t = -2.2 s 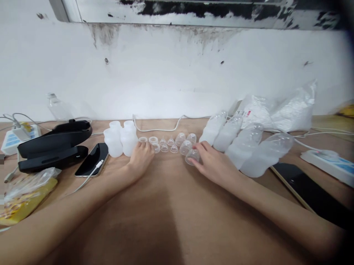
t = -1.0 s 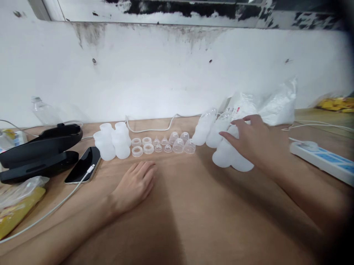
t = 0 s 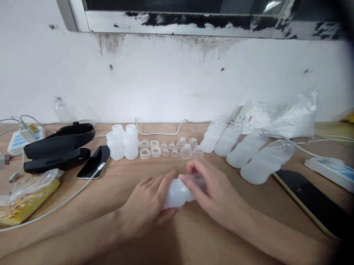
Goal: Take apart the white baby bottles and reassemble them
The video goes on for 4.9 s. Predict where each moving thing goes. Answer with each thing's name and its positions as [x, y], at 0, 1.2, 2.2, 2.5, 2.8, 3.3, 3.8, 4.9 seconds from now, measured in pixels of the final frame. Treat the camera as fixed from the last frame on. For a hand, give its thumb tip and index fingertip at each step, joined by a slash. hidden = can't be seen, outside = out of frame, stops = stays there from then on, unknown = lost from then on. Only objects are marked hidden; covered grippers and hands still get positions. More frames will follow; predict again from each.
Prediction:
white baby bottle: [177, 194] [122, 205] [169, 195] [159, 191] [150, 188] [109, 158] stops
clear dome bottle cap: [196, 184] [223, 181] [203, 161] stops
white screw ring: hidden [137, 197] [161, 186] [167, 183] [172, 180] [172, 180] [169, 188] [158, 160]
clear bottle nipple: hidden [147, 193] hidden hidden [176, 179] [175, 180] [171, 185] [167, 158]
left hand: [178, 205]/[177, 174] [126, 214]/[135, 187] [155, 198]/[168, 180] unknown
right hand: [186, 171]/[190, 176] [205, 187]/[198, 170] [168, 187]/[168, 197] [169, 192]/[163, 171] [173, 184]/[165, 174] [172, 188]/[165, 175] [171, 188]/[169, 186] [168, 161]/[167, 158]

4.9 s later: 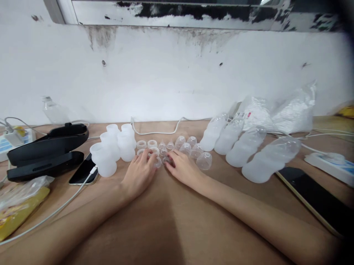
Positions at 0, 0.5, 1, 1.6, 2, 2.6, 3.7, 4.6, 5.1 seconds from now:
white baby bottle: [265, 163] [265, 163] [205, 190] [161, 242] [164, 235] [133, 207] [148, 210] [129, 173] [124, 157]
clear dome bottle cap: [289, 146] [289, 146] [265, 188] [212, 242] [207, 231] [206, 175] [193, 160] stops
white screw ring: hidden hidden [234, 187] [192, 240] [192, 229] [155, 195] [170, 203] [172, 189] [172, 188]
clear bottle nipple: hidden hidden hidden hidden hidden [165, 190] [182, 199] [175, 187] [175, 186]
left hand: [153, 166]/[157, 157] [152, 177]/[157, 168] [182, 233]/[177, 187] outside/[183, 227] unknown
right hand: [167, 162]/[165, 158] [209, 149]/[216, 131] [235, 189]/[234, 165] outside/[182, 223] outside/[176, 210] [204, 193]/[196, 168] [173, 226]/[162, 187] [174, 196]/[166, 183] [175, 189]/[167, 181]

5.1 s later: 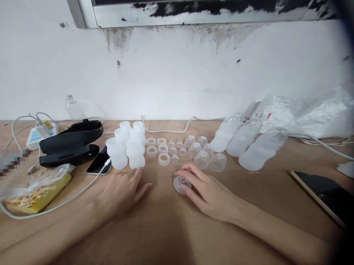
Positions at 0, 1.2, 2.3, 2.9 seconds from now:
white screw ring: [181, 184] [173, 185] [153, 158] [152, 158]
clear bottle nipple: [184, 183] [189, 169] hidden [187, 160]
left hand: [148, 182]/[143, 173] [173, 190]/[172, 179] [159, 165]/[165, 160] [154, 167]/[163, 161]
right hand: [184, 185]/[176, 178] [189, 169]/[187, 172] [177, 155]/[176, 157] [231, 132]/[228, 123]

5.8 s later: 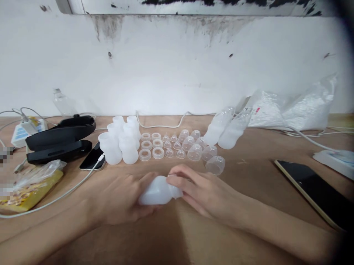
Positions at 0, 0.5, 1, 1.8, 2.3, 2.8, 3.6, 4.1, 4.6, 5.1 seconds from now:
white baby bottle: [157, 191] [143, 193] [126, 180] [104, 163] stops
white baby bottle: [232, 132] [232, 132] [232, 132] [232, 132] [232, 132] [232, 132] [203, 176] [140, 194] [143, 195] [145, 195]
clear dome bottle cap: [245, 116] [245, 116] [245, 116] [245, 116] [245, 116] [245, 116] [251, 166] [235, 170] [199, 163] [195, 155]
white screw ring: [176, 187] [169, 183] [172, 181] [167, 179] [162, 165] stops
white screw ring: hidden hidden hidden hidden hidden hidden [226, 169] [160, 185] [163, 185] [167, 185]
clear bottle nipple: hidden [179, 184] [176, 180] [172, 175] [173, 162] stops
clear bottle nipple: hidden hidden hidden hidden hidden hidden hidden [170, 181] [174, 181] [178, 181]
right hand: [177, 202]/[167, 179] [179, 187]/[160, 188] [169, 189]/[164, 167] [173, 170]/[170, 173] [174, 163]/[170, 155] [184, 147]/[185, 136] [230, 178]/[221, 153] [224, 180]/[216, 159] [191, 168]/[196, 152] [188, 162]/[190, 145]

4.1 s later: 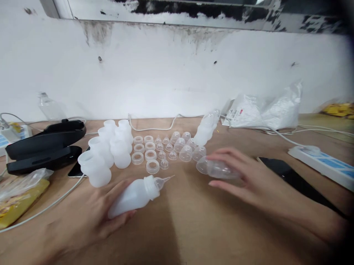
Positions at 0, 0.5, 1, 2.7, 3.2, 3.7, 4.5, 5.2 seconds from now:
white baby bottle: [132, 198] [134, 198] [137, 198] [144, 212] [122, 183] [119, 181] [115, 167] [115, 167]
clear dome bottle cap: [220, 169] [190, 164] [186, 156] [188, 160] stops
white screw ring: [152, 187] [155, 187] [158, 187] [172, 204] [163, 194] [174, 182] [172, 194] [143, 174]
clear bottle nipple: [161, 183] [165, 182] [169, 182] [184, 196] [181, 188] [178, 182] [175, 190] [176, 165]
right hand: [211, 178]/[204, 158] [182, 169]/[187, 153] [179, 163]/[181, 146] [178, 216]/[169, 224] [166, 196]/[152, 184] [178, 187]/[167, 171] [177, 191]/[176, 195] [178, 165]/[178, 166]

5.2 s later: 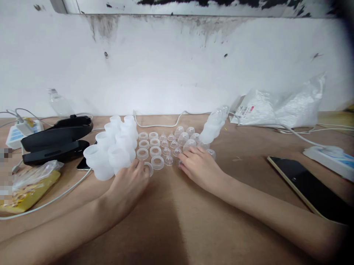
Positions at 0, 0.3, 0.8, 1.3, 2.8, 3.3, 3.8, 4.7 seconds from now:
white baby bottle: [99, 163] [99, 163] [99, 163] [102, 159] [105, 153] stops
white baby bottle: [120, 160] [120, 160] [120, 160] [121, 160] [124, 154] stops
white baby bottle: [210, 130] [210, 130] [210, 130] [210, 130] hidden [151, 186] [153, 188] [157, 192]
clear dome bottle cap: [221, 113] [221, 113] [221, 113] [221, 113] hidden [238, 165] [215, 168] [216, 165]
left hand: [137, 176]/[145, 176] [137, 170]/[142, 173] [105, 175]/[79, 142] [112, 170]/[97, 141] [180, 198]/[192, 152] [153, 192]/[159, 170] unknown
right hand: [184, 161]/[183, 163] [182, 159]/[183, 160] [137, 195]/[144, 148] [122, 174]/[129, 137] unknown

